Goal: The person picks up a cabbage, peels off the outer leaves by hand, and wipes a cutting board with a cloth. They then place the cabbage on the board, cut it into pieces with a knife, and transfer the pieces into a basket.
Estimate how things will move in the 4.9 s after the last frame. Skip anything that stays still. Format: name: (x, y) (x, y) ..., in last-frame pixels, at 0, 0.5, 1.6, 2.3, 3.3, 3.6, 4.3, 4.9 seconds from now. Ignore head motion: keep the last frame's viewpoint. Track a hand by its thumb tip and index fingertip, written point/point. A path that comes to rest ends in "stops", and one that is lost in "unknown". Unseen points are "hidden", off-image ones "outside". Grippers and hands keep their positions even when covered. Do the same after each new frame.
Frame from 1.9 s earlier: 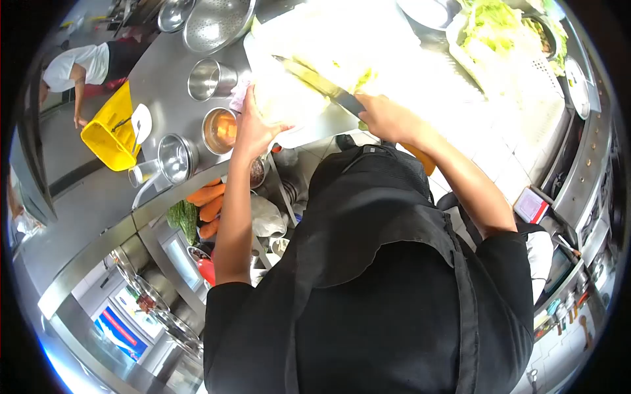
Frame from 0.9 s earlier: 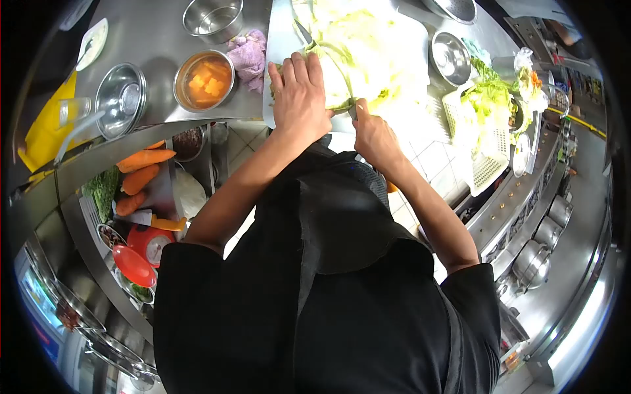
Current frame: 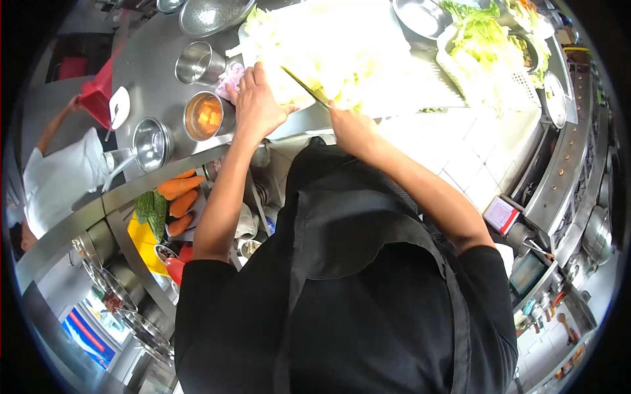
knife with orange handle: (321, 99) (330, 87) (308, 105) (307, 97) (323, 106) (306, 92) (323, 94) (366, 72)
napa cabbage head: (282, 87) (275, 92) (296, 87) (294, 86) (288, 87) (261, 98) (252, 126) (289, 130)
left hand: (296, 103)/(261, 62) (264, 99)/(239, 71) (279, 99)/(259, 81) (275, 94)/(259, 77) (274, 87)/(258, 70) (242, 96)/(236, 82) (234, 128)/(233, 112) (279, 143)/(272, 127)
right hand: (340, 121)/(335, 105) (336, 99)/(333, 86) (333, 138)/(331, 118) (315, 116)/(315, 99) (327, 124)/(321, 108) (316, 106)/(317, 96) (334, 105)/(330, 88) (368, 76)/(355, 72)

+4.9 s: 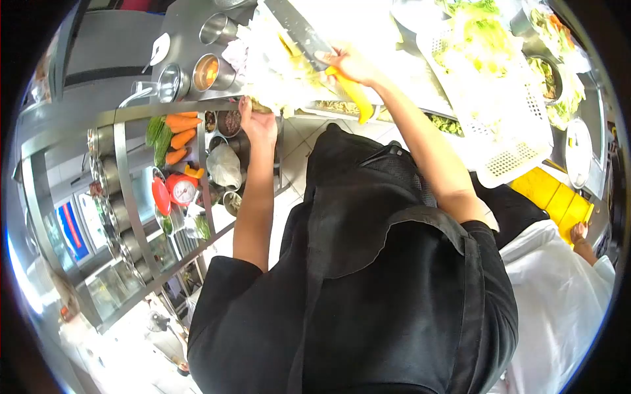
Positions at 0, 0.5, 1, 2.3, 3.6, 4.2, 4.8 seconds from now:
knife with orange handle: (317, 51) (510, 105) (545, 122) (537, 82) hidden hidden hidden
napa cabbage head: (266, 97) (366, 34) (488, 73) (469, 71) stops
white plastic basket of cut cabbage: hidden (386, 113) (386, 113) (386, 113) (386, 113) (390, 92) (387, 160)
left hand: (243, 102)/(246, 89) (384, 25)/outside (490, 88)/(494, 56) (269, 206)/(270, 198) (349, 239)/(344, 237) (355, 271)/(354, 270) (343, 179)/(346, 177)
right hand: (316, 54)/(310, 51) (510, 107)/(525, 89) (537, 141)/(550, 130) (538, 120)/(549, 113) (386, 135)/(391, 138) (394, 115)/(395, 112) (409, 199)/(409, 191)

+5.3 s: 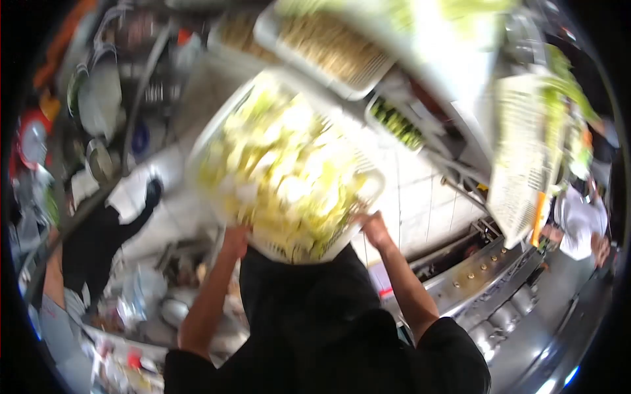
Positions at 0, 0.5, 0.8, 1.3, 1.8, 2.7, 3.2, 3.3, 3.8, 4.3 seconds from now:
white plastic basket of cut cabbage: (286, 167) (252, 121) (272, 94) (283, 90) (271, 78) (225, 55) (229, 64) (230, 63) (240, 74) (245, 78)
pile of chopped cabbage: (444, 18) outside outside outside outside outside outside outside (302, 17) (257, 16)
left hand: (254, 225)/(250, 208) (226, 206)/(225, 196) (245, 181)/(244, 178) (264, 164)/(255, 135) (254, 166)/(244, 136) (220, 133)/(212, 110) (225, 156)/(215, 131) (225, 165)/(215, 138) (228, 162)/(222, 147) (239, 180)/(229, 155)

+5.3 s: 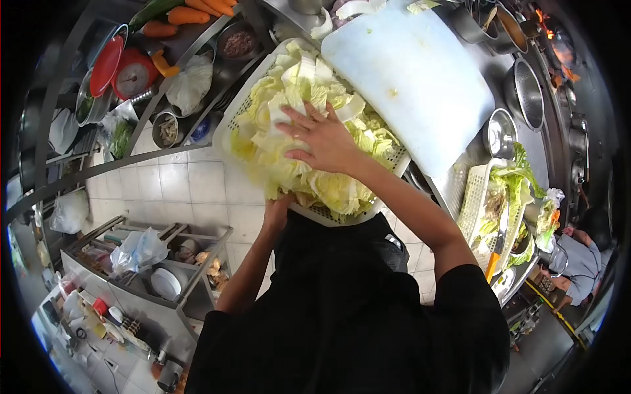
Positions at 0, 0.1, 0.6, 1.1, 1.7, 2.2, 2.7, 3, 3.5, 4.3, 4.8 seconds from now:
white plastic basket of cut cabbage: (308, 136) (305, 132) (306, 127) (299, 131) (293, 136) (309, 140) (313, 129) (303, 132) (287, 131) (288, 162) (275, 174)
pile of chopped cabbage: (308, 133) (307, 128) (307, 126) (301, 128) (294, 132) (304, 148) (314, 134) (306, 129) (289, 131) (288, 160) (273, 176)
left hand: (292, 198)/(290, 182) (292, 199)/(290, 184) (287, 192)/(284, 179) (289, 194)/(288, 185) (287, 197)/(285, 183) (296, 195)/(298, 186) (288, 192)/(281, 178) (287, 194)/(282, 179) (282, 199)/(280, 187) (286, 233)/(282, 222) (235, 212)/(235, 204)
right hand: (290, 153)/(281, 122) (291, 153)/(276, 120) (416, 9)/(412, 4) (372, 11)/outside (335, 120)/(303, 111) (261, 113)/(262, 111) (531, 213)/(538, 208) (439, 39)/(431, 24) (368, 28)/(366, 27) (292, 93)/(296, 88) (317, 149)/(322, 150)

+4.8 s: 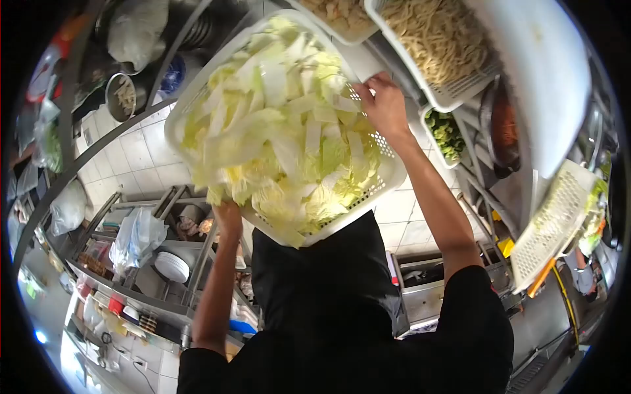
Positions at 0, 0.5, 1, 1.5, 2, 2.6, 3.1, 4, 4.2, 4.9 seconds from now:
white plastic basket of cut cabbage: (284, 130) (361, 109) (398, 80) stops
pile of chopped cabbage: (282, 133) (363, 106) (400, 79) stops
left hand: (231, 194)/(229, 180) (325, 91)/(324, 81) (406, 43)/(405, 32) (400, 60)/(407, 53) (399, 62)/(408, 52) (431, 63)/(432, 45) (434, 59)/(437, 42) (425, 74)/(430, 60) (428, 72)/(432, 57) (420, 67)/(425, 47)
right hand: (354, 88)/(362, 89) (415, 131)/(418, 134) (438, 97)/(449, 93) (422, 51)/(425, 39) (421, 44)/(428, 34) (431, 65)/(435, 57) (440, 70)/(446, 64) (435, 76)/(440, 73) (435, 77)/(443, 73) (435, 76)/(434, 72)

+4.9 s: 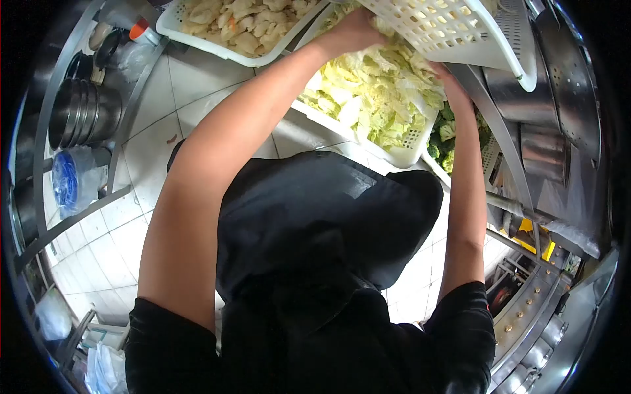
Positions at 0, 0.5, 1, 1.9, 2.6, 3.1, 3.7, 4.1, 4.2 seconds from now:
left hand: (396, 52)/(390, 21) (336, 73)/(353, 64) (410, 81)/(402, 61) (391, 98)/(402, 72) (307, 294)/(308, 283) unknown
right hand: (422, 66)/(416, 65) (393, 100)/(392, 80) (409, 80)/(420, 74) (434, 85)/(434, 60) (330, 259)/(325, 250) unknown

